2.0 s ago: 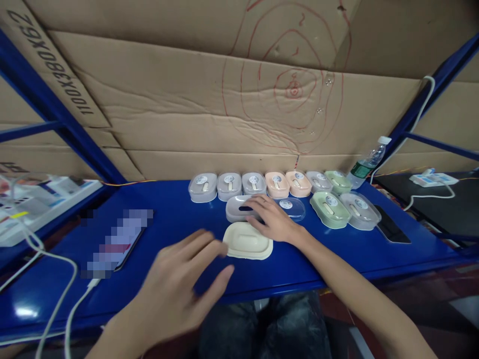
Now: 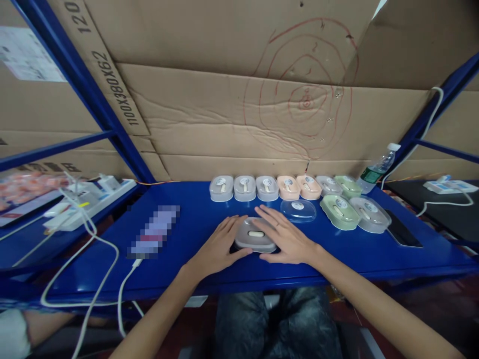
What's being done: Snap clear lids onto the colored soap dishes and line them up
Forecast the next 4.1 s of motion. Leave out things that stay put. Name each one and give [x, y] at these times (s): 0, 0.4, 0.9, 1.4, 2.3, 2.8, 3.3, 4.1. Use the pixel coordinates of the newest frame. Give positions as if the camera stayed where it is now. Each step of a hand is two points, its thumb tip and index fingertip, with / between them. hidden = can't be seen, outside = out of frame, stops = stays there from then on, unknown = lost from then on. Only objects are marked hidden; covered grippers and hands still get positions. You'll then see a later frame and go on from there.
gray soap dish: [255, 235] [255, 231] [264, 226] [264, 228] [264, 227] [303, 212] [310, 208] [311, 210]
clear lid with round sticker: [299, 209] [294, 210] [293, 208] [264, 220] [264, 222] [303, 208] [311, 205] [312, 206]
gray soap dish: [222, 188] [222, 188] [222, 188] [222, 188] [222, 188] [222, 188] [222, 188] [214, 199]
clear lid with round sticker: [222, 184] [222, 184] [222, 184] [222, 184] [222, 184] [222, 184] [222, 184] [214, 195]
left hand: [251, 250]/[249, 218] [252, 247]/[248, 216] [260, 244]/[258, 210] [259, 246]/[255, 205] [260, 243]/[257, 205] [260, 234]/[257, 206] [248, 216]/[247, 208] [217, 207]/[212, 197]
right hand: [261, 254]/[253, 218] [294, 220]/[292, 204] [295, 214]/[292, 200] [267, 236]/[260, 214] [268, 245]/[261, 220] [304, 224]/[308, 206] [302, 217]/[317, 206] [300, 224]/[306, 205]

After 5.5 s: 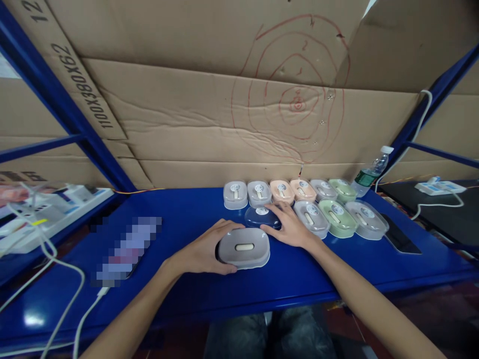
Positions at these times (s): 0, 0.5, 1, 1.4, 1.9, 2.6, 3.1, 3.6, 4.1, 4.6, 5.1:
gray soap dish: [244, 248] [246, 246] [250, 245] [251, 243] [255, 235] [254, 238] [249, 246] [249, 247] [251, 247] [250, 250] [251, 241]
left hand: [235, 271]/[246, 230] [239, 269]/[248, 228] [247, 265]/[250, 225] [246, 268]/[246, 223] [247, 269]/[246, 213] [244, 271]/[243, 214] [243, 270]/[244, 213] [244, 272]/[249, 227] [240, 272]/[247, 232] [237, 273]/[247, 234] [243, 261]/[244, 223]
right hand: [262, 227]/[263, 206] [268, 225]/[261, 208] [248, 270]/[241, 230] [248, 265]/[242, 231] [265, 224]/[260, 213] [256, 241]/[251, 226] [246, 264]/[244, 244] [247, 269]/[242, 246] [270, 222]/[265, 213] [266, 230]/[262, 212] [263, 230]/[254, 213]

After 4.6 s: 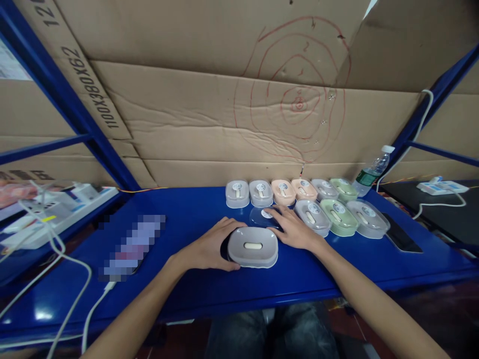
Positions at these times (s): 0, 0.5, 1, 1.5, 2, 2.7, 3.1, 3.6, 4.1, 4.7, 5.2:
gray soap dish: [252, 247] [253, 239] [253, 236] [252, 237] [252, 237] [252, 234] [261, 225] [282, 217] [282, 217] [285, 216] [286, 225]
clear lid with round sticker: [265, 216] [257, 216] [253, 230] [252, 232] [252, 232] [252, 228] [261, 220] [282, 212] [282, 212] [285, 211] [287, 219]
gray soap dish: [237, 194] [237, 194] [237, 194] [237, 194] [237, 194] [237, 194] [237, 194] [237, 194] [238, 194] [225, 205] [226, 253]
clear lid with round sticker: [237, 189] [237, 189] [237, 189] [237, 189] [237, 189] [237, 189] [237, 189] [237, 189] [238, 189] [226, 201] [227, 248]
left hand: [239, 270]/[249, 232] [245, 258]/[246, 222] [245, 256]/[244, 216] [245, 257]/[247, 219] [250, 256]/[254, 217] [247, 247]/[249, 213] [245, 241]/[246, 211] [240, 231]/[240, 213] [242, 210]/[237, 193] [231, 214]/[227, 204] [222, 263]/[234, 239]
right hand: [268, 228]/[264, 210] [265, 228]/[256, 211] [257, 246]/[248, 223] [257, 249]/[247, 227] [257, 253]/[247, 227] [256, 248]/[249, 222] [259, 241]/[257, 215] [275, 228]/[278, 209] [274, 228]/[280, 211] [267, 238]/[264, 218] [231, 279]/[231, 226]

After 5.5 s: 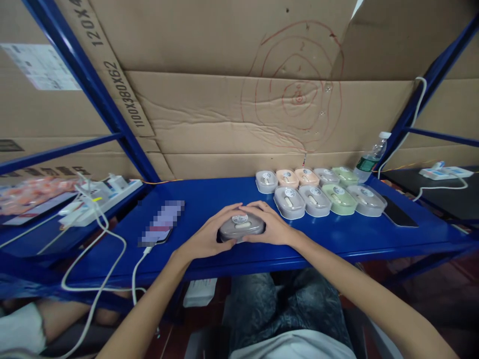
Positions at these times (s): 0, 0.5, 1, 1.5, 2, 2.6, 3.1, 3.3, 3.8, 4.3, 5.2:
gray soap dish: [241, 227] [245, 226] [244, 227] [244, 227] [248, 222] [256, 222] [256, 218] [256, 218] [252, 223] stops
clear lid with round sticker: [241, 222] [245, 221] [242, 202] [240, 197] [239, 198] [239, 198] [239, 198] [239, 198] [239, 198] [240, 197] [251, 215]
left hand: [237, 239]/[245, 214] [241, 238]/[232, 205] [242, 239]/[227, 201] [240, 241]/[233, 212] [245, 236]/[244, 210] [254, 238]/[254, 207] [253, 241]/[248, 200] [252, 242]/[247, 199] [252, 243]/[251, 205] [247, 241]/[247, 213] [247, 239]/[247, 204]
right hand: [243, 243]/[238, 209] [246, 240]/[244, 210] [254, 204]/[249, 201] [238, 205]/[242, 190] [243, 205]/[240, 193] [254, 235]/[249, 211] [257, 210]/[255, 199] [257, 211]/[254, 202] [251, 236]/[247, 219] [241, 200]/[239, 187] [254, 227]/[243, 203]

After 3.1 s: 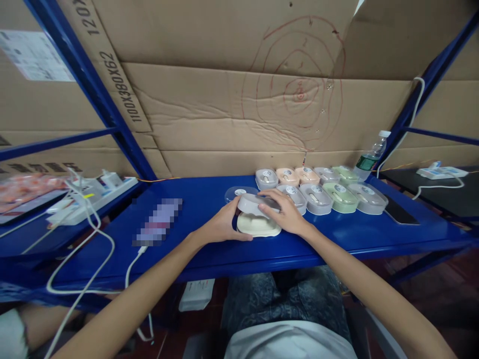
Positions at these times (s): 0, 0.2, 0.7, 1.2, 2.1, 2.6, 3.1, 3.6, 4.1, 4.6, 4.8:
gray soap dish: [317, 198] [317, 198] [317, 198] [317, 198] [317, 198] [317, 198] [317, 198] [317, 198] [287, 204] [278, 205] [278, 205]
clear lid with round sticker: [317, 194] [317, 194] [317, 194] [317, 194] [317, 194] [317, 194] [317, 194] [317, 194] [287, 199] [278, 200] [278, 200]
gray soap dish: [292, 199] [292, 199] [292, 199] [292, 199] [292, 199] [292, 199] [292, 199] [292, 199] [260, 204] [245, 196] [246, 187]
clear lid with round sticker: [292, 195] [292, 195] [292, 195] [292, 195] [292, 195] [292, 195] [292, 195] [292, 195] [260, 199] [245, 191] [246, 182]
gray soap dish: [257, 214] [258, 215] [254, 220] [253, 221] [252, 220] [251, 220] [260, 208] [267, 201] [233, 203] [219, 195] [221, 188]
clear lid with round sticker: [239, 194] [239, 194] [239, 194] [240, 194] [252, 212] [251, 215] [259, 203] [267, 196] [233, 198] [219, 190] [221, 183]
green soap dish with clear lid: [341, 197] [341, 197] [341, 197] [341, 197] [341, 197] [341, 197] [341, 197] [340, 197] [313, 205] [310, 206] [311, 208]
gray soap dish with clear lid: [368, 198] [368, 198] [368, 198] [368, 198] [368, 198] [368, 198] [368, 198] [365, 196] [341, 205] stops
left hand: [254, 239]/[249, 197] [253, 240]/[248, 196] [253, 241]/[252, 203] [248, 240]/[248, 210] [247, 237]/[248, 201] [247, 235]/[249, 202] [241, 208]/[251, 194] [277, 212]/[264, 193] [250, 216]/[239, 194] [247, 206]/[237, 186] [250, 193]/[237, 179]
right hand: [259, 206]/[256, 196] [259, 207]/[255, 199] [252, 234]/[248, 216] [242, 198]/[239, 184] [255, 224]/[244, 200] [253, 231]/[245, 205] [297, 207]/[299, 178] [344, 201]/[346, 187] [317, 213]/[323, 194] [311, 217]/[315, 195] [312, 219]/[317, 197]

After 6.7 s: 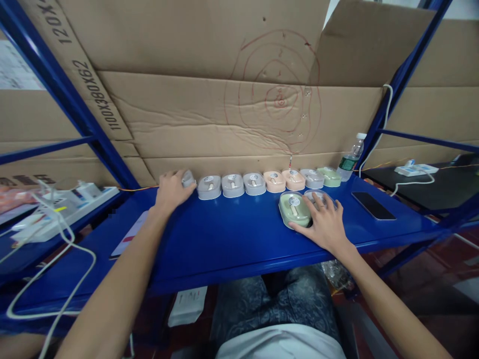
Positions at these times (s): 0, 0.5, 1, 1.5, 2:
green soap dish with clear lid: [294, 209] [294, 209] [283, 210] [269, 207] [170, 164]
gray soap dish with clear lid: [319, 206] [319, 206] [308, 207] stops
left hand: [193, 183]/[187, 172] [194, 191]/[192, 179] [296, 226]/[295, 203] [277, 220]/[272, 203] [186, 170]/[165, 158]
right hand: [291, 222]/[304, 198] [290, 222]/[304, 197] [297, 210]/[298, 197] [302, 214]/[302, 199] [301, 215]/[300, 198]

